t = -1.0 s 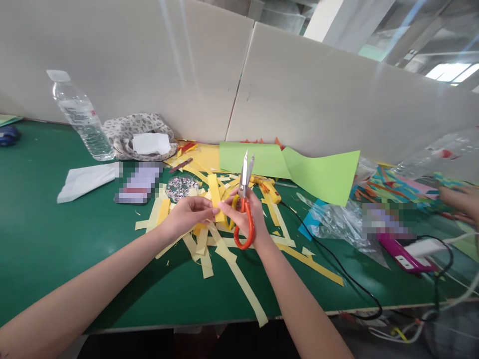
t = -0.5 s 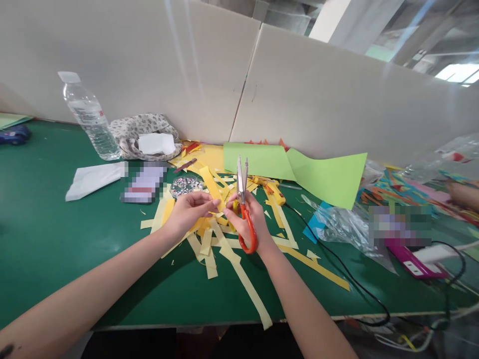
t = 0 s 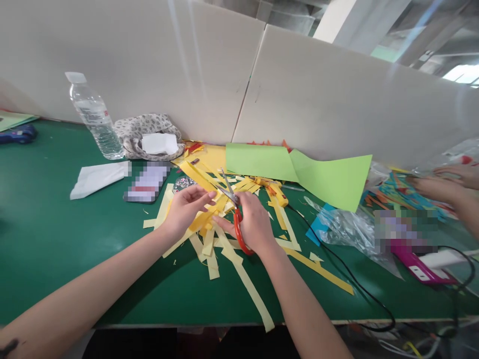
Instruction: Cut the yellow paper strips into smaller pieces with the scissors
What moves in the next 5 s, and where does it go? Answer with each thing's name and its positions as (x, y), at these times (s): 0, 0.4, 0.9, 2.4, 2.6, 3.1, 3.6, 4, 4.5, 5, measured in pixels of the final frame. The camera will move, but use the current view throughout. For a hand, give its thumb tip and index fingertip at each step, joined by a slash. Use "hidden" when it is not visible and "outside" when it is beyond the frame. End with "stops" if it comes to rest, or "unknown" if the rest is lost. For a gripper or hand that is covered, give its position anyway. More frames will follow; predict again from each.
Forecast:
bright yellow paper strip: (201, 181) (198, 182) (198, 181) (201, 180) (202, 179) (201, 182) (204, 185) (205, 186) (210, 191) (213, 196)
left hand: (216, 193)/(212, 198) (213, 194)/(210, 197) (215, 194)/(211, 198) (216, 196)/(213, 197) (215, 194)/(215, 189) (210, 190)/(207, 193) (214, 194)/(209, 198) (214, 194)/(212, 197) (218, 202)/(216, 202) (222, 208)/(217, 208)
right hand: (222, 215)/(232, 200) (218, 218)/(228, 207) (218, 218)/(229, 210) stops

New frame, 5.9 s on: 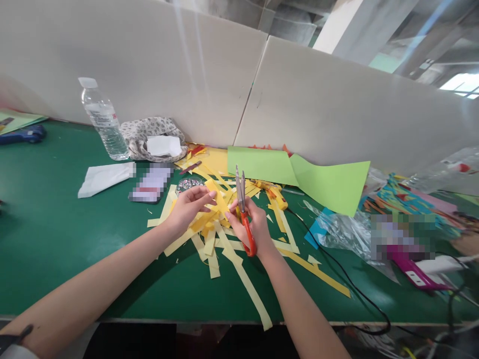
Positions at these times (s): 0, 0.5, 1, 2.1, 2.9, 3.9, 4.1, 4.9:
red-handled scissors: (243, 210) (233, 212) stops
bright yellow paper strip: (217, 197) (219, 202) (221, 207) (221, 207) (220, 207) (219, 206) (220, 209) (220, 213)
right hand: (228, 214)/(233, 210) (214, 221)/(229, 208) (214, 221)/(231, 213) (217, 220)/(233, 213) (215, 221)/(231, 214) (220, 220)/(231, 215) (217, 222)/(229, 213) (218, 224)/(230, 215)

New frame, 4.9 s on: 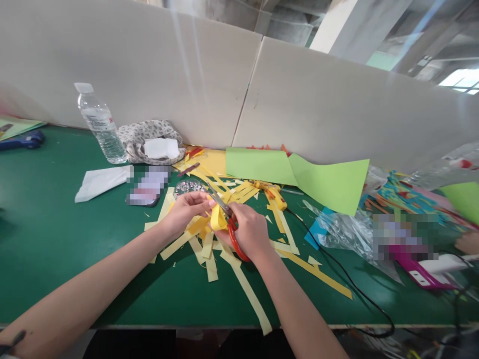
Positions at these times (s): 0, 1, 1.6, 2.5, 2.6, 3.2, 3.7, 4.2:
red-handled scissors: (229, 216) (245, 209) (232, 215) (230, 215) (229, 216) (230, 214) (241, 208) (260, 201)
bright yellow paper strip: (217, 214) (213, 208) (209, 206) (214, 217) (215, 218) (217, 220) (219, 217) (226, 205)
left hand: (216, 203)/(211, 206) (207, 191)/(202, 193) (202, 186)/(199, 188) (212, 197)/(209, 198) (212, 197)/(209, 199) (215, 200)/(212, 201) stops
right hand: (216, 226)/(227, 216) (228, 209)/(239, 211) (216, 222)/(229, 214) (218, 222)/(225, 214) (217, 222)/(225, 214) (225, 216)/(226, 215) (222, 215)/(231, 207) (241, 201)/(248, 196)

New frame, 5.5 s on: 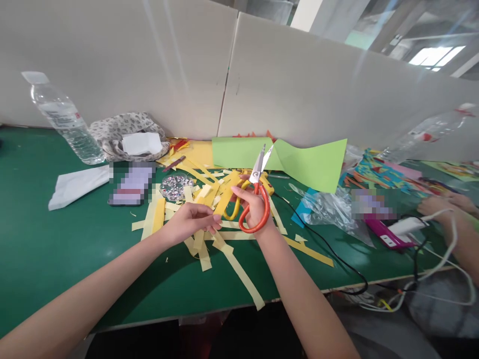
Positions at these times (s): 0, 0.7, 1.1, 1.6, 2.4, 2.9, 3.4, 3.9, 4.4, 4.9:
red-handled scissors: (254, 189) (218, 202) stops
bright yellow paper strip: (225, 195) (196, 182) (193, 182) (192, 182) (192, 181) (192, 178) (195, 182) (195, 183) stops
left hand: (221, 217)/(223, 225) (198, 187)/(198, 189) (199, 189)/(197, 192) (199, 189)/(198, 192) (199, 189)/(200, 192) (198, 191)/(198, 190) (200, 192)/(201, 196) (201, 190)/(202, 195) (201, 190)/(202, 195) (192, 183)/(191, 181)
right hand: (234, 187)/(241, 175) (199, 214)/(212, 188) (197, 213)/(211, 194) (197, 213)/(210, 201) (199, 211)/(213, 203) (203, 208)/(214, 193) (202, 211)/(213, 199) (199, 212)/(214, 202) stops

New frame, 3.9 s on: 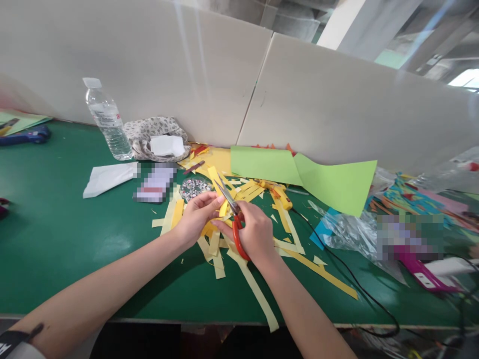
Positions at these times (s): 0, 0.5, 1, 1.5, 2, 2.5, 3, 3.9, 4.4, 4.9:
red-handled scissors: (237, 213) (237, 213) (237, 214) (235, 216) (236, 217) (239, 214) (236, 215) (244, 214) (244, 210) (256, 209)
bright yellow paper strip: (219, 189) (219, 190) (220, 193) (223, 202) (224, 205) (222, 205) (226, 214) (223, 205) (220, 202) (218, 187)
left hand: (224, 198)/(223, 203) (224, 198)/(224, 203) (217, 190)/(215, 187) (221, 195)/(218, 197) (222, 196)/(221, 198) (221, 195)/(218, 198) (227, 203)/(224, 207) (219, 196)/(215, 198) (219, 195)/(215, 196) (227, 205)/(223, 204)
right hand: (219, 219)/(233, 210) (219, 218)/(233, 211) (217, 220)/(233, 212) (217, 221)/(231, 212) (219, 221)/(233, 215) (223, 217)/(234, 210) (223, 216)/(232, 206) (231, 212)/(239, 209) (228, 219)/(234, 210) (238, 208)/(247, 201)

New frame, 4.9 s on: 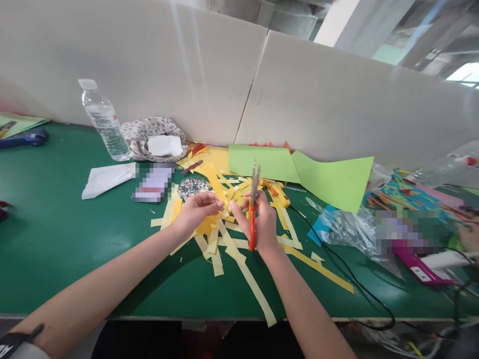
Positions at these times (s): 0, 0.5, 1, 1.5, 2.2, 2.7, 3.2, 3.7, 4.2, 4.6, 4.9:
red-handled scissors: (253, 206) (234, 212) (235, 212) (234, 212) (236, 213) (251, 203) (256, 201) (248, 205) (251, 203) (250, 206) (248, 206)
bright yellow paper strip: (216, 185) (208, 183) (201, 184) (201, 184) (209, 184) (217, 186) (226, 213) (219, 216) stops
pale yellow paper strip: hidden (184, 243) (184, 243) (184, 243) (184, 243) (184, 243) (184, 243) (184, 243) (184, 243) (188, 235) (193, 191)
left hand: (225, 203)/(221, 202) (217, 194)/(213, 192) (221, 199)/(218, 195) (220, 197)/(217, 194) (220, 198)/(216, 194) (218, 193)/(214, 193) (211, 213)/(212, 206) (167, 213)/(169, 200) (195, 251)/(201, 228) (186, 246)/(195, 232) (198, 193)/(202, 191)
right hand: (235, 206)/(244, 199) (217, 220)/(232, 209) (217, 219)/(231, 209) (216, 220)/(232, 210) (217, 220)/(233, 213) (235, 202)/(247, 193) (244, 199)/(255, 187) (244, 201)/(249, 192) (244, 200)/(254, 189) (244, 202)/(250, 192) (245, 203)/(249, 192)

